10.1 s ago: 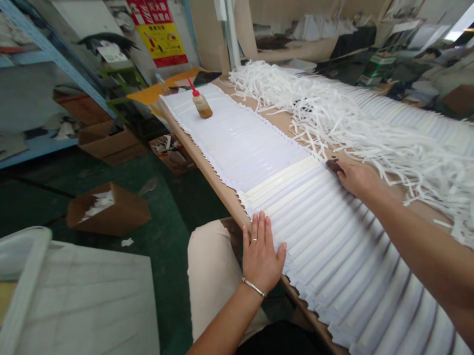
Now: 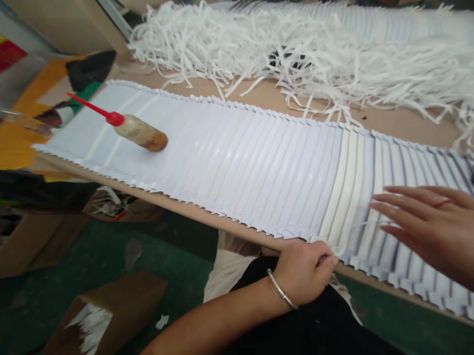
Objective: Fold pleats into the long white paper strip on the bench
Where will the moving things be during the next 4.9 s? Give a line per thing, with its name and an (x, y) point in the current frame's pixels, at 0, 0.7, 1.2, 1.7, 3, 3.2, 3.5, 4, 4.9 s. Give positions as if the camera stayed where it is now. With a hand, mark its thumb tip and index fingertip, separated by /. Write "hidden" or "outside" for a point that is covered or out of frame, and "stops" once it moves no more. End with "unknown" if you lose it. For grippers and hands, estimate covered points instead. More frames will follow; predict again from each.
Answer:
thin white strip: (351, 229) (362, 264) (354, 234) (352, 231) (350, 204) (350, 204) (351, 200) (350, 191) (343, 198)
left hand: (337, 260)/(333, 274) (350, 279)/(348, 291) (340, 275)/(341, 283) (337, 262)/(347, 248) (327, 253)/(339, 243) (325, 255)/(338, 244) (323, 258)/(338, 244) (324, 253)/(335, 243) unknown

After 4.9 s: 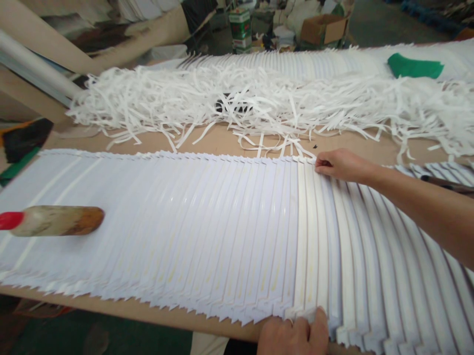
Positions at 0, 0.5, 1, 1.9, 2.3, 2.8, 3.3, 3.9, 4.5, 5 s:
thin white strip: (320, 235) (317, 231) (341, 230) (367, 298) (370, 282) (332, 288) (327, 280) (320, 245) (311, 237) (312, 230)
right hand: (317, 170)/(318, 172) (307, 151)/(308, 153) (354, 146)/(357, 148) outside/(350, 354) (351, 344)/(357, 353) (320, 288)/(327, 292) (319, 282)/(325, 286) (325, 206)/(329, 205) (314, 203)/(316, 203) (314, 171)/(316, 172)

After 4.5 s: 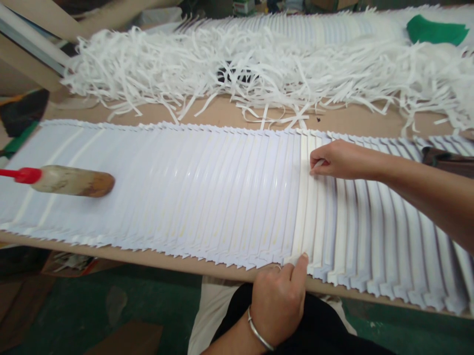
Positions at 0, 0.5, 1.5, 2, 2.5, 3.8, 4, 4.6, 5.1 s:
thin white strip: (309, 202) (310, 196) (309, 197) (320, 197) (359, 264) (310, 240) (307, 236) (303, 228) (303, 207)
right hand: (314, 172)/(316, 173) (316, 143)/(318, 145) (308, 120)/(307, 123) (336, 108)/(338, 114) (373, 274)/(375, 281) (307, 239)/(313, 241) (304, 234)/(310, 237) (305, 227)/(310, 230) (309, 181)/(311, 183)

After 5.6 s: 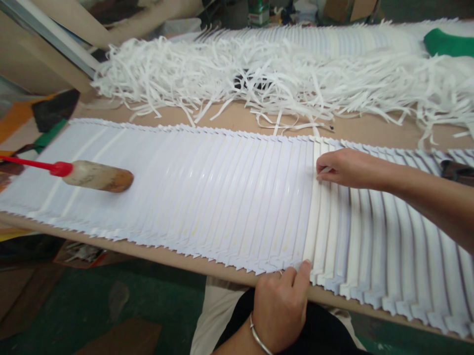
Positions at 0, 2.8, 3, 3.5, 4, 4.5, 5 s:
thin white strip: (313, 205) (354, 278) (367, 269) (314, 251) (309, 235) (308, 228) (309, 207)
left hand: (297, 283)/(309, 263) (324, 309)/(328, 325) (326, 300)/(326, 316) (305, 292)/(309, 303) (296, 287)/(302, 280) (294, 275)/(300, 255) (290, 278)/(299, 256)
right hand: (320, 177)/(322, 178) (382, 261)/(370, 247) (333, 309)/(315, 297) (313, 250)/(316, 253) (309, 231)/(314, 233) (307, 226)/(313, 228) (312, 187)/(315, 188)

